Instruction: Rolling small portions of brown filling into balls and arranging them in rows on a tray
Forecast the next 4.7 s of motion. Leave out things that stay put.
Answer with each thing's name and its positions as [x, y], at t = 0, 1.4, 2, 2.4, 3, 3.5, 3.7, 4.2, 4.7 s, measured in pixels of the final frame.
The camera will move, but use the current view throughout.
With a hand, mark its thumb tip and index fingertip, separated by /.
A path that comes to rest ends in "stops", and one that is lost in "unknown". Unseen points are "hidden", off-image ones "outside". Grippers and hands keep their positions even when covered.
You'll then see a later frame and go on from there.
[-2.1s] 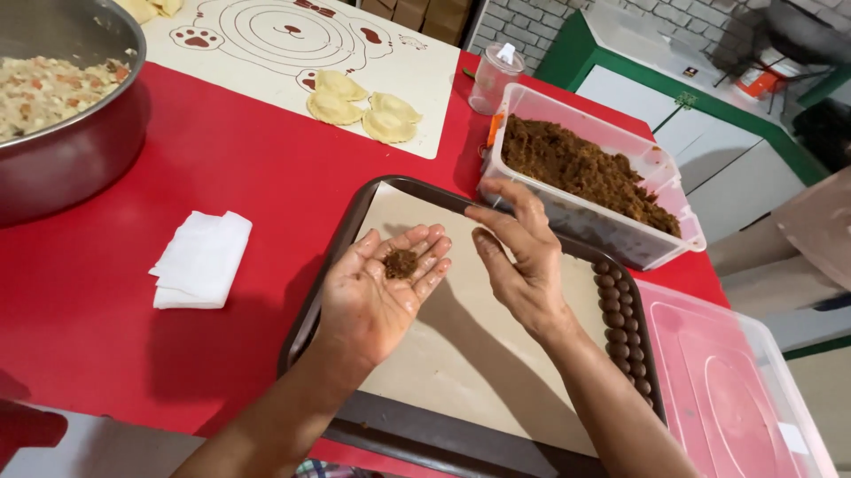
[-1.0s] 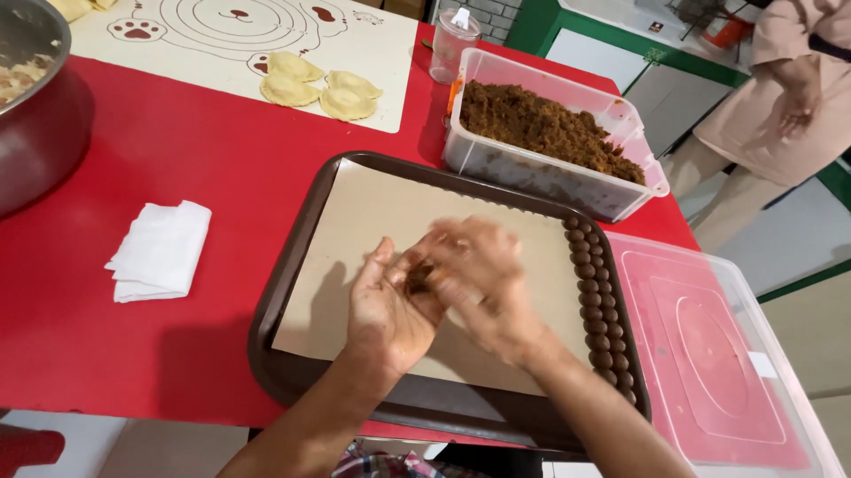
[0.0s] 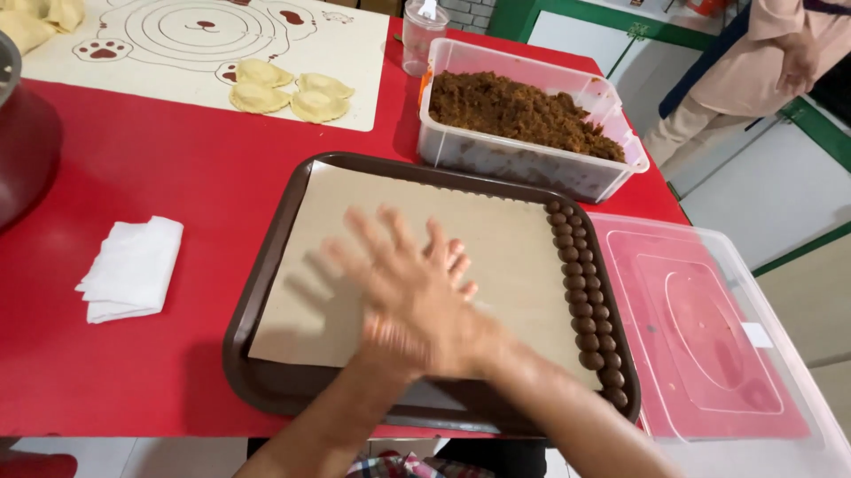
left hand: [389, 245]/[414, 253] [363, 247]/[407, 214] [371, 249]/[423, 221] [360, 253]/[402, 227] [430, 293]/[438, 305] [408, 276]/[455, 255] [404, 282]/[446, 251] [398, 285]/[428, 245] [383, 288]/[459, 257]
right hand: [362, 317]/[330, 249] [375, 278]/[361, 213] [347, 347]/[312, 272] [350, 314]/[338, 243] [367, 328]/[368, 245] [372, 388]/[333, 304] [381, 309]/[378, 230] [364, 366]/[350, 284] [350, 319]/[348, 240]

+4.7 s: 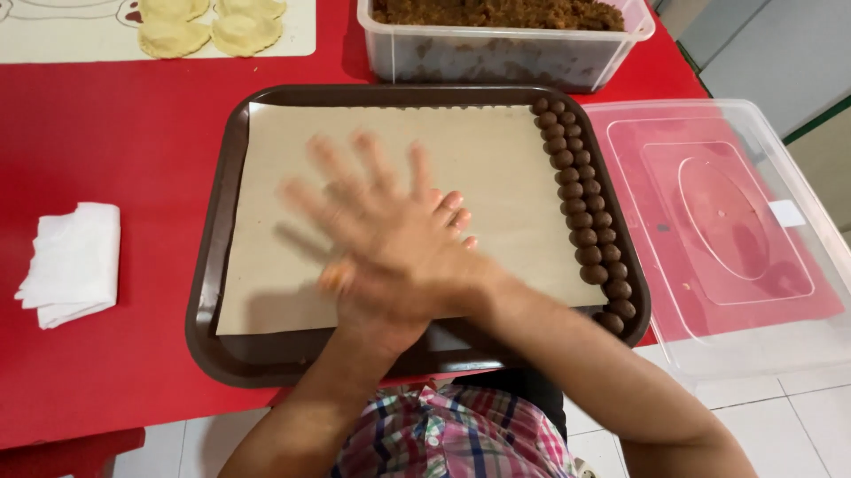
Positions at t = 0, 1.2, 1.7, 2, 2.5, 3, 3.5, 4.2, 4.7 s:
brown filling ball: hidden hidden hidden [566, 280] [599, 272] stops
left hand: [342, 239]/[432, 186] [326, 209]/[368, 167] [417, 240]/[464, 251] [530, 238]/[563, 262] [547, 243]/[567, 257] [546, 244]/[562, 258] [545, 245]/[567, 255] [261, 153]/[296, 149] [304, 159]/[326, 161]
right hand: [318, 278]/[289, 191] [343, 302]/[307, 211] [611, 208]/[631, 124] [783, 268]/[769, 218] [801, 297]/[785, 257] [810, 318]/[790, 282] [802, 316]/[790, 279] [513, 33]/[505, 24] [391, 6]/outside

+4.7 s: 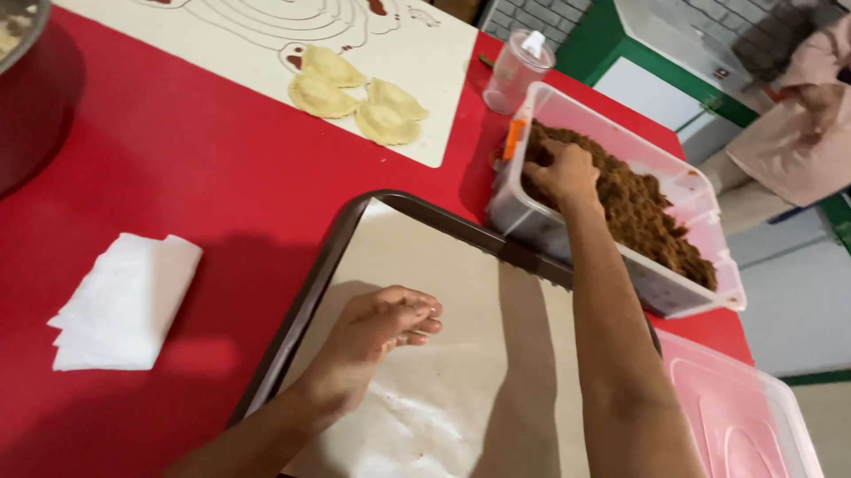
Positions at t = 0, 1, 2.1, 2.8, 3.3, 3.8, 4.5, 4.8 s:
brown filling ball: hidden hidden [375, 331] [419, 375] hidden hidden hidden [440, 406]
left hand: [425, 307]/[438, 310] [403, 278]/[429, 297] [375, 257]/[422, 270] [392, 278]/[421, 294] [422, 288]/[480, 270] [444, 357]/[461, 327] [416, 315]/[479, 275] [417, 312]/[500, 331]
right hand: [526, 166]/[536, 148] [575, 156]/[574, 159] [416, 372]/[401, 321] [461, 389]/[396, 251] [420, 386]/[409, 273] [460, 406]/[424, 285] [431, 385]/[407, 277] [643, 428]/[493, 259]

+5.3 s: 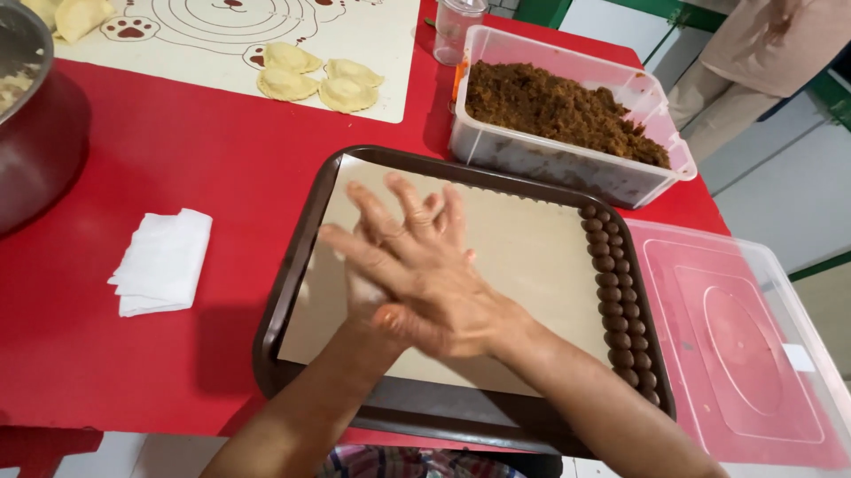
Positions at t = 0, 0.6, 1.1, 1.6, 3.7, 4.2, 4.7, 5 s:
brown filling ball: [418, 288] [428, 299] [438, 271] [447, 245] [423, 244] [436, 253] [423, 258] [386, 260]
left hand: [379, 231]/[443, 180] [389, 227]/[463, 218] [423, 289]/[438, 293] [424, 229]/[450, 227] [417, 247]/[428, 232] [429, 250]/[447, 237] [409, 269]/[426, 244] [383, 256]/[391, 249]
right hand: [374, 318]/[331, 233] [537, 174]/[480, 126] [369, 301]/[360, 224] [599, 154]/[591, 141] unknown

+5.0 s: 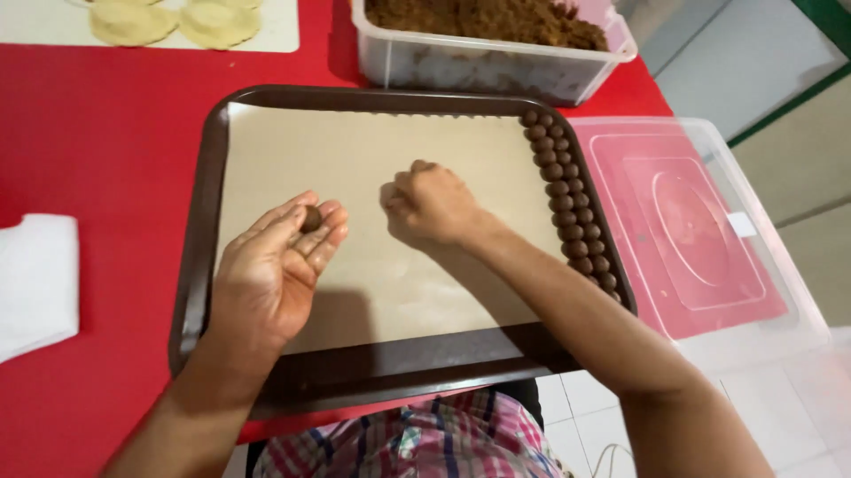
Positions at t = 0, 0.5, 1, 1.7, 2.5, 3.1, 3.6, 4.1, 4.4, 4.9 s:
brown filling ball: [308, 218] hidden hidden [233, 319] [216, 322] [214, 318] [238, 318] hidden hidden hidden
left hand: [304, 215]/[312, 204] [327, 253]/[340, 258] [339, 283]/[355, 271] [179, 316]/[228, 294] [162, 314]/[211, 290] [159, 313]/[206, 277] [203, 294]/[245, 262] [242, 275]/[300, 230] [262, 265]/[323, 228] [312, 260]/[363, 237]
right hand: [398, 206]/[398, 204] [347, 252]/[357, 247] [382, 310]/[379, 300] [422, 223]/[393, 208] [308, 259]/[284, 231] [308, 269]/[288, 256] [269, 376]/[240, 325] [218, 444]/[176, 305] [342, 405]/[292, 282] [381, 397]/[342, 293]

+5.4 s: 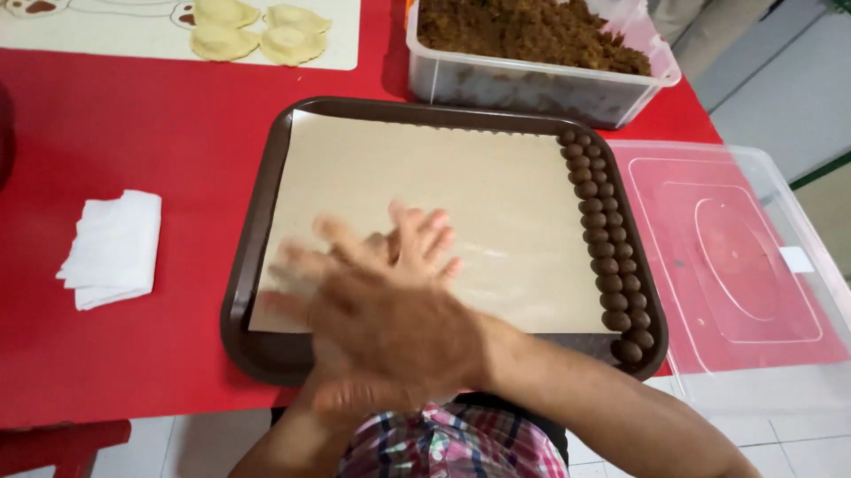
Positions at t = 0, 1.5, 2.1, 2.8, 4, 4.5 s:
left hand: [318, 351]/[281, 245] [449, 255]/[482, 214] [449, 255]/[489, 224] [505, 329]/[500, 258] [443, 332]/[417, 264] [444, 258]/[470, 223]
right hand: [375, 271]/[357, 183] [350, 363]/[333, 252] [399, 339]/[391, 244] [413, 342]/[395, 240] [438, 295]/[427, 220] [427, 320]/[400, 237]

